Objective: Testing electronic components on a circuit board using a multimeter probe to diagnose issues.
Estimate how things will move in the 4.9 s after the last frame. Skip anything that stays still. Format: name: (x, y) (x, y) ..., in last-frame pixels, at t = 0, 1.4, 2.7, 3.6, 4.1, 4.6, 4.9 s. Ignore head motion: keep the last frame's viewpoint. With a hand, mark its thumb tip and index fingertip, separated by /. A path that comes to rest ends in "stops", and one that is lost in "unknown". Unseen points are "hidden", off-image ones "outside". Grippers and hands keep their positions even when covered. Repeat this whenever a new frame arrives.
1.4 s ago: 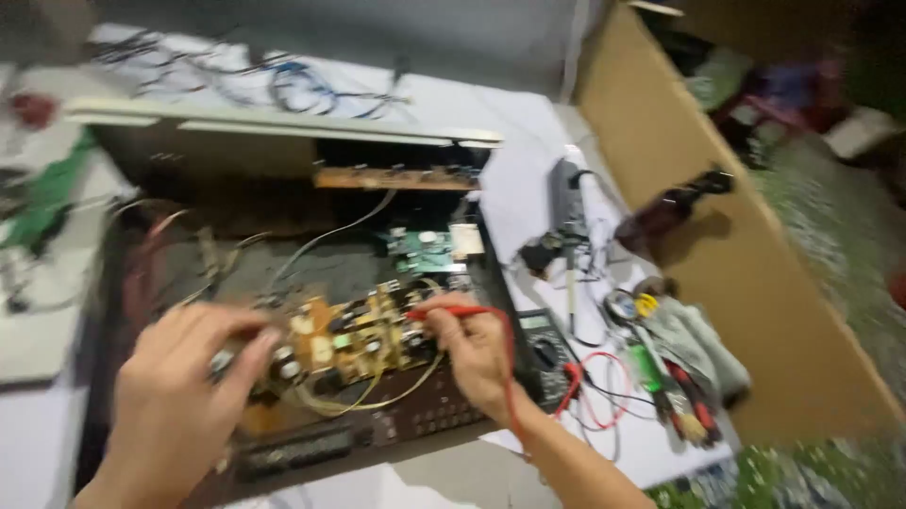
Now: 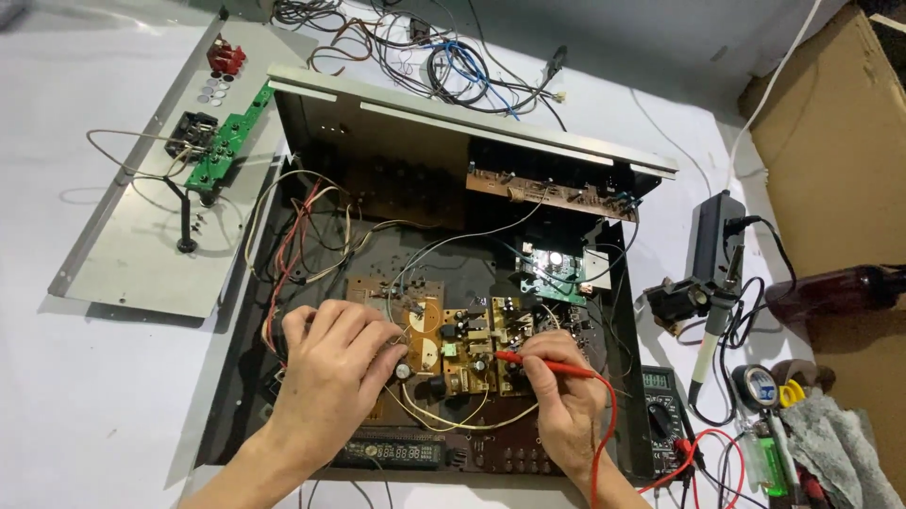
red multimeter probe: (538, 363) (508, 383) (503, 372) (481, 376) (475, 372) stops
left hand: (400, 349)/(396, 339) (414, 387)/(403, 346) stops
right hand: (530, 357)/(522, 359) (493, 381)/(494, 376) (490, 381)/(489, 365) (475, 386)/(475, 375) (467, 385)/(469, 369) stops

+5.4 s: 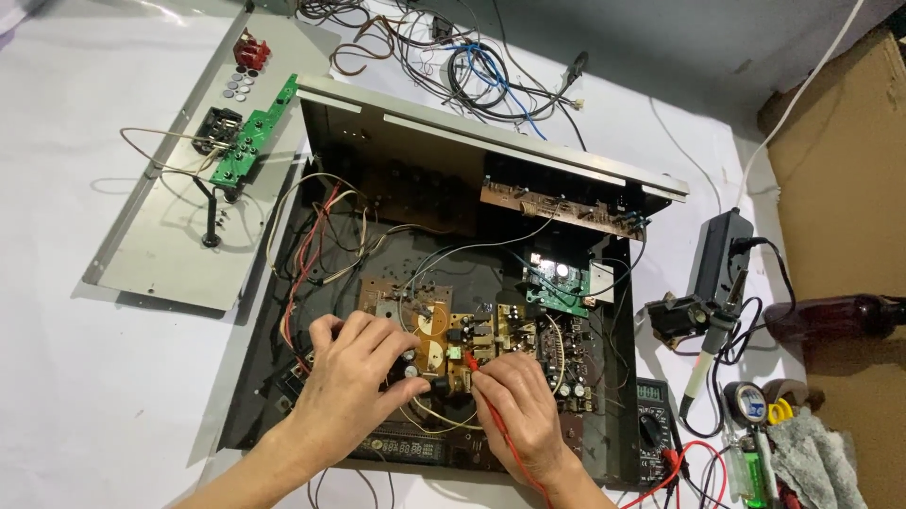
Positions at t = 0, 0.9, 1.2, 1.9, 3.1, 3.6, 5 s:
red multimeter probe: (481, 383) (530, 374) (515, 366) (514, 368) (511, 372) (515, 370) (477, 384)
right hand: (473, 393)/(476, 378) (526, 378)/(522, 367) (505, 370)/(504, 355) (505, 371)/(501, 357) (505, 381)/(505, 367) (510, 381)/(508, 363) (466, 385)/(470, 377)

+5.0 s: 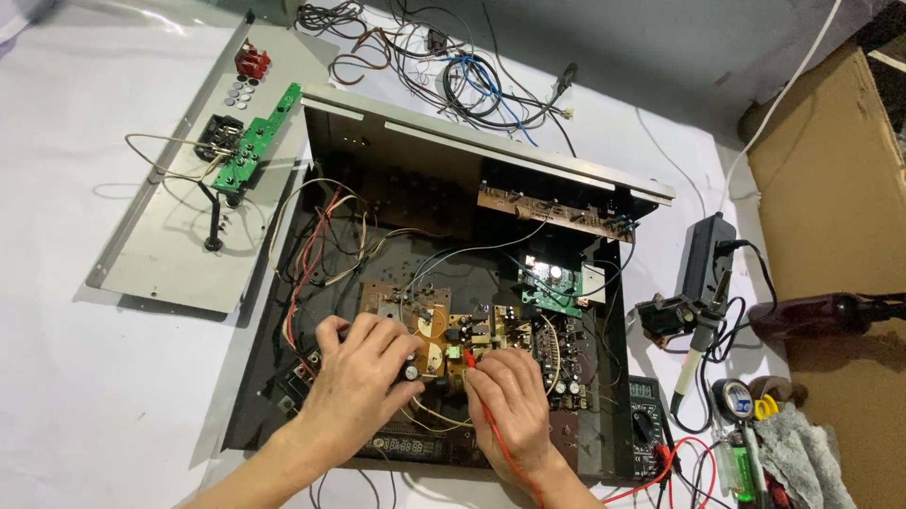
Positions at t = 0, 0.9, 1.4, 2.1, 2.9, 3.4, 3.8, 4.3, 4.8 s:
red multimeter probe: (477, 382) (474, 383) (473, 377) (475, 373) (476, 374) (498, 371) (494, 325) (497, 319) (507, 312)
black multimeter probe: (344, 332) (391, 345) (389, 343) (375, 342) (387, 344) (385, 344) (388, 346) (388, 345) (370, 339)
left hand: (419, 390)/(416, 349) (437, 375)/(448, 375) (432, 376)/(447, 379) (419, 379)/(437, 372) (434, 385)/(453, 371) (441, 398)/(455, 368) (445, 390)/(450, 380) (448, 397)/(450, 378) (457, 379)/(452, 352)
right hand: (466, 383)/(470, 375) (463, 385)/(466, 375) (463, 377)/(465, 370) (470, 372)/(468, 366) (471, 379)/(471, 372) (488, 374)/(490, 364) (486, 321)/(486, 329) (489, 314)/(487, 322) (502, 304)/(497, 318)

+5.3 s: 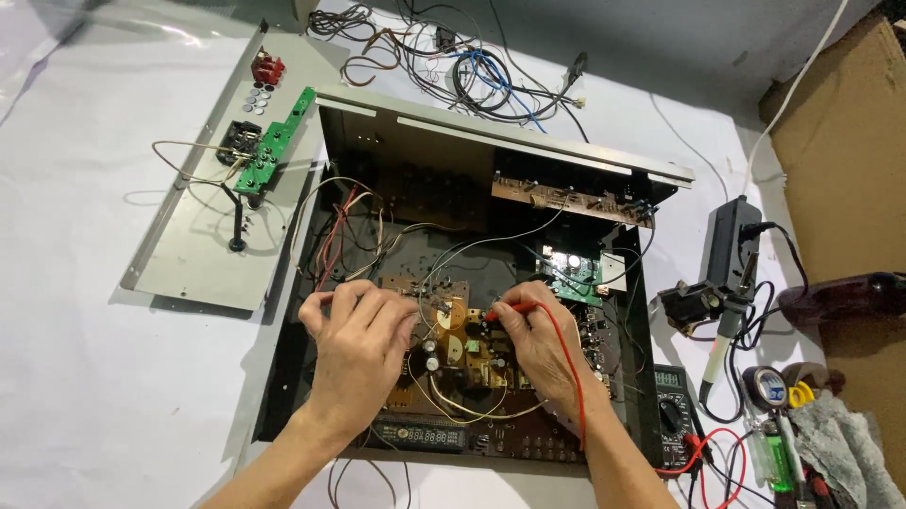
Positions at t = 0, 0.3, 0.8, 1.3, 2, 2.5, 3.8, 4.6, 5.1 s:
black multimeter probe: (327, 305) (341, 302) (356, 291) (342, 298) (352, 306) (363, 309) (368, 312) stops
left hand: (408, 315)/(415, 312) (416, 329)/(424, 322) (415, 333)/(426, 322) (414, 321)/(425, 306) (433, 338)/(428, 335) (448, 355)/(438, 345) (452, 380)/(446, 345) stops
right hand: (501, 304)/(501, 318) (505, 305)/(500, 316) (520, 291)/(518, 310) (521, 294)/(517, 312) (503, 310)/(502, 319) (487, 322)/(494, 326) (497, 316)/(502, 320) (486, 318)/(492, 324) (483, 318)/(489, 320)

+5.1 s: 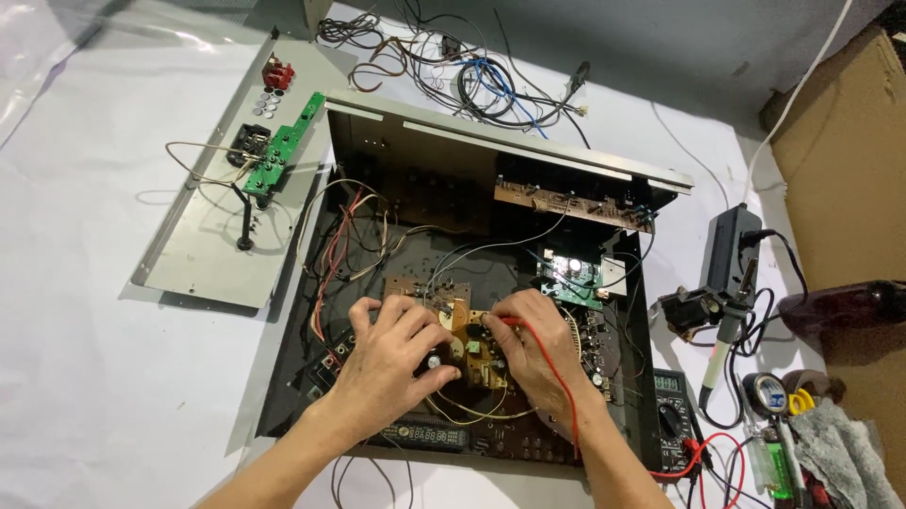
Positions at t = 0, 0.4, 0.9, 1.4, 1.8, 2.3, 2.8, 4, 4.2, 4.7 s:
black multimeter probe: (375, 314) (376, 315) (401, 328) (402, 329) (403, 329) (405, 329) (404, 329) (393, 328) stops
left hand: (455, 377)/(447, 341) (456, 373)/(449, 343) (457, 386)/(459, 372) (453, 385)/(456, 376) (444, 383)/(452, 376) (447, 384)/(456, 373) (444, 383)/(457, 370) (437, 382)/(444, 372) stops

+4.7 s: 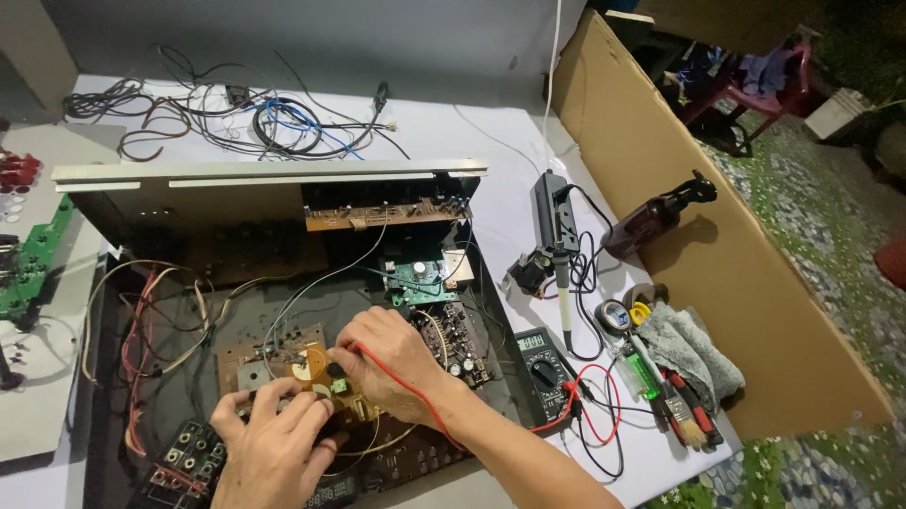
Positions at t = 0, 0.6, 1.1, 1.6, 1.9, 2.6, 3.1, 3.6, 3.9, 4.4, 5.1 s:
left hand: (323, 438)/(321, 422) (323, 441)/(321, 418) (322, 438)/(326, 419) (318, 439)/(325, 421) (321, 443)/(328, 421) (317, 438)/(321, 421) (318, 443)/(323, 422) (321, 444)/(322, 422) (318, 446)/(319, 423) (319, 443)/(322, 417) (308, 450)/(326, 419)
right hand: (329, 350)/(348, 355) (329, 353)/(347, 355) (347, 341)/(353, 347) (344, 345)/(346, 354) (340, 351)/(349, 352) (328, 352)/(345, 356) (339, 344)/(346, 350) (335, 351)/(342, 355) (329, 357)/(337, 356) (330, 357)/(340, 360) (320, 359)/(333, 361)

